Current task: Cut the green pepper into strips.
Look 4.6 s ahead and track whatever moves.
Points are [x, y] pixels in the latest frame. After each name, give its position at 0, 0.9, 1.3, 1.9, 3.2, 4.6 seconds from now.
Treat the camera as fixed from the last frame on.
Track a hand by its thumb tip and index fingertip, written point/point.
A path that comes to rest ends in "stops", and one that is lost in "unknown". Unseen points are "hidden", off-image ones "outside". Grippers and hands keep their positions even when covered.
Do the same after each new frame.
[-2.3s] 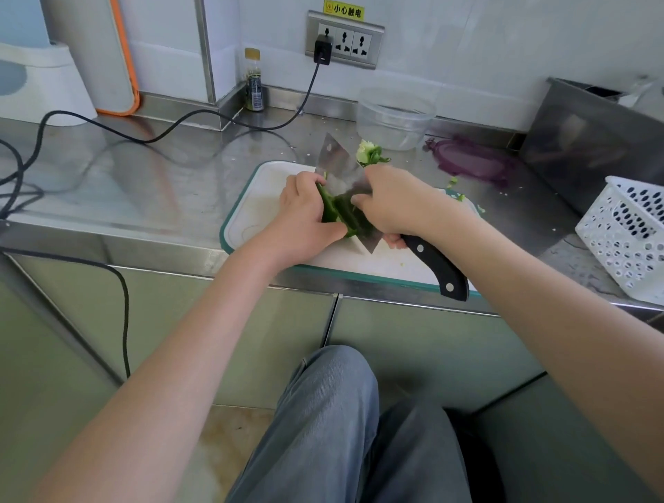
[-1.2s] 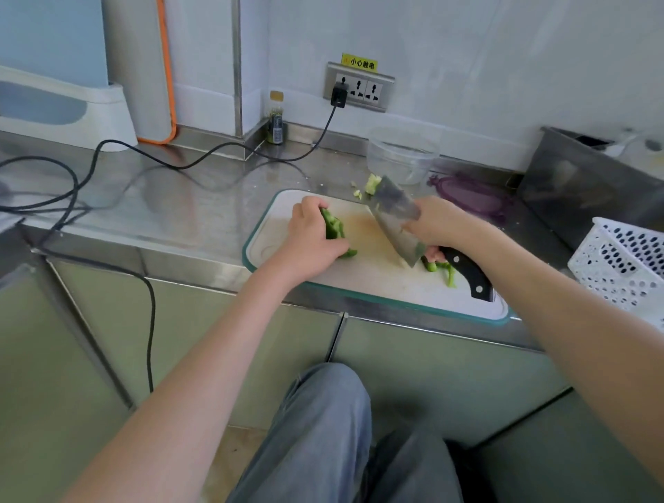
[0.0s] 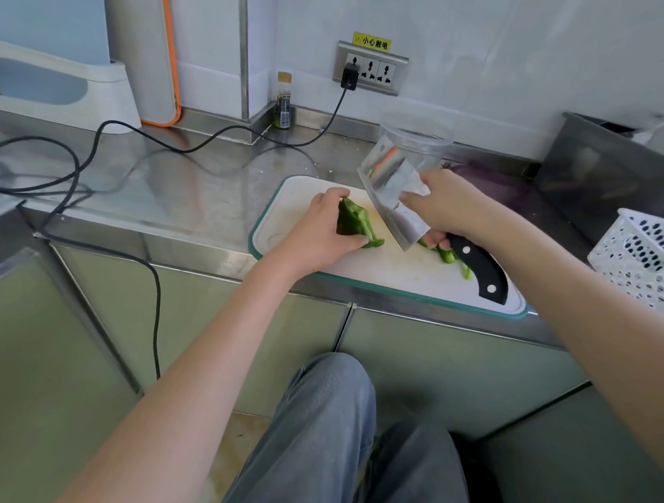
cleaver with black handle: [394, 195] [380, 208] [369, 196] [373, 197] [392, 196] [377, 205]
left hand: [368, 236]/[352, 189] [369, 235]/[356, 198] [367, 234]/[354, 198] [362, 222]/[347, 199] [365, 233]/[352, 192] [366, 232]/[353, 194]
right hand: [411, 194]/[411, 200] [398, 206]/[401, 196] [382, 202]/[385, 208] [391, 209]/[390, 224] [401, 200]/[407, 208] [389, 209]/[407, 224]

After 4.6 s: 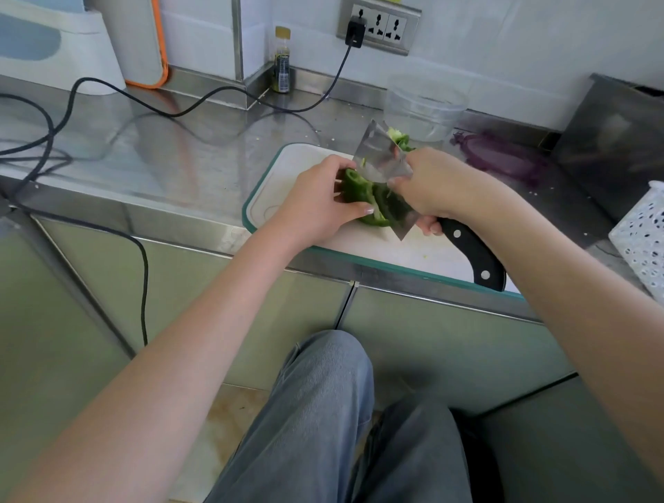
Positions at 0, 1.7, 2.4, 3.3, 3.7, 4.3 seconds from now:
cleaver with black handle: [384, 174] [396, 166] [380, 168] [382, 166] [444, 183] [392, 166]
right hand: [397, 179]/[417, 195] [410, 159]/[411, 177] [406, 185]/[409, 197] [396, 212]/[404, 217] [455, 177]/[461, 193] [402, 162]/[409, 178]

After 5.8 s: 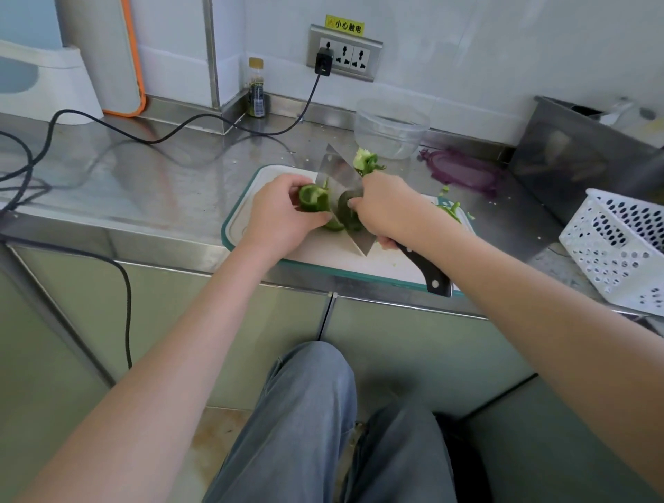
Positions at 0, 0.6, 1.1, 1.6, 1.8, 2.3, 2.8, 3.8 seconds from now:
cleaver with black handle: [344, 193] [402, 202] [360, 187] [347, 190] [341, 183] [349, 191] [347, 199] [369, 176]
green pepper piece: [316, 200] [337, 213] [338, 213] [337, 215] [334, 214] [331, 212] [323, 201] [334, 212]
left hand: [331, 213]/[313, 184] [348, 235]/[331, 193] [347, 229]/[328, 194] [348, 229]/[330, 196] [348, 229]/[328, 194] [348, 232]/[329, 196] [338, 222]/[320, 190] [346, 228]/[329, 193]
right hand: [359, 195]/[359, 208] [414, 198]/[424, 208] [372, 182]/[385, 199] [366, 202]/[372, 208] [365, 207]/[366, 213] [374, 207]/[367, 203] [366, 207]/[366, 218] [381, 169]/[385, 185]

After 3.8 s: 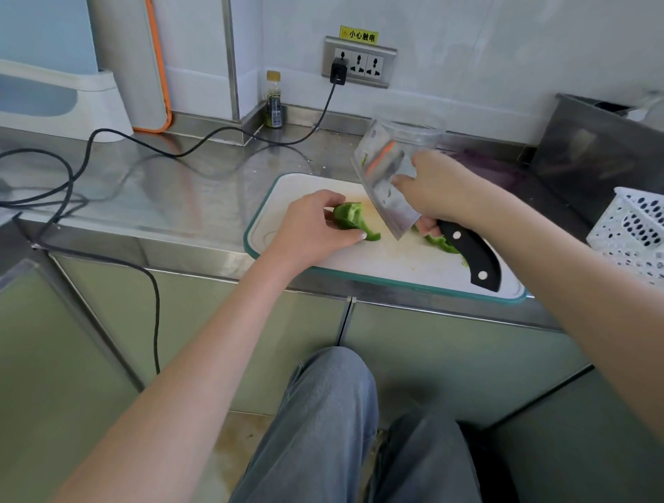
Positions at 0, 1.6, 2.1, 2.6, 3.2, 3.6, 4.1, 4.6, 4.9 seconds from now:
cleaver with black handle: [386, 181] [354, 182] [369, 194] [362, 198] [422, 203] [423, 194] [388, 199] [383, 201] [381, 190]
left hand: [364, 233]/[346, 199] [362, 232]/[349, 198] [361, 243]/[356, 201] [332, 210]/[340, 197] [371, 231]/[358, 202] [360, 233]/[359, 201] [373, 244]/[364, 210] [374, 243]/[364, 218] [372, 243]/[366, 228]
right hand: [398, 174]/[403, 189] [371, 211]/[374, 217] [380, 197]/[388, 208] [376, 197]/[382, 205] [432, 200]/[445, 213] [431, 184]/[438, 201] [402, 187]/[405, 180] [395, 190]/[403, 181] [395, 183]/[399, 182]

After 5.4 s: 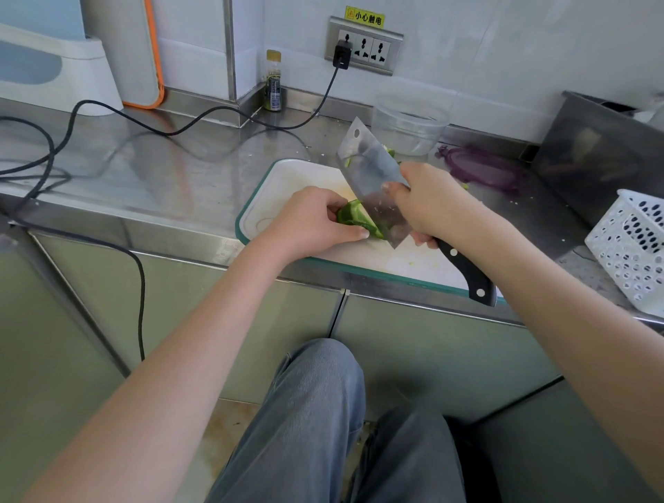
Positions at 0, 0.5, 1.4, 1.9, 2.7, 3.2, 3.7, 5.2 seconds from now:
cleaver with black handle: [373, 181] [363, 184] [372, 194] [435, 167] [387, 184] [374, 191] [360, 181] [401, 180]
left hand: [370, 231]/[361, 225] [369, 233]/[356, 216] [358, 224]/[340, 215] [364, 235]/[348, 226] [367, 231]/[357, 209] [367, 233]/[363, 214] [365, 236]/[357, 210] [369, 230]/[359, 213]
right hand: [390, 177]/[399, 188] [379, 186]/[387, 195] [388, 195]/[400, 204] [448, 155]/[450, 175] [412, 185]/[400, 193] [390, 191]/[391, 206] [378, 207]/[375, 218] [415, 164]/[418, 185]

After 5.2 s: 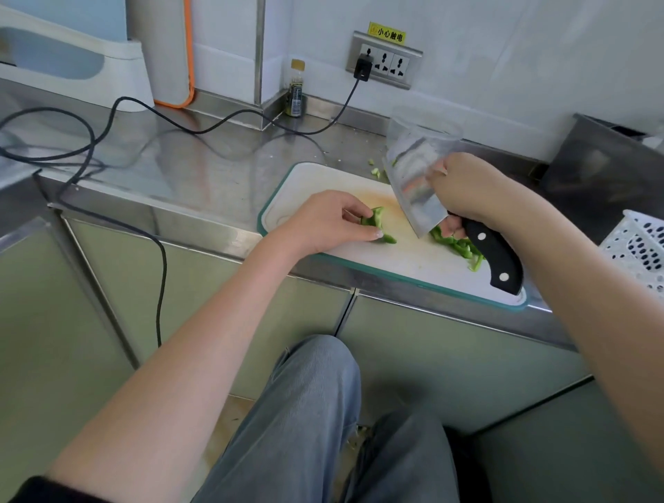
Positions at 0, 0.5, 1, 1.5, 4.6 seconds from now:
cleaver with black handle: [416, 188] [393, 197] [377, 189] [383, 194] [408, 206]
right hand: [431, 173]/[432, 193] [409, 191]/[408, 207] [398, 211]/[401, 198] [396, 226]/[398, 216] [419, 205]/[421, 220]

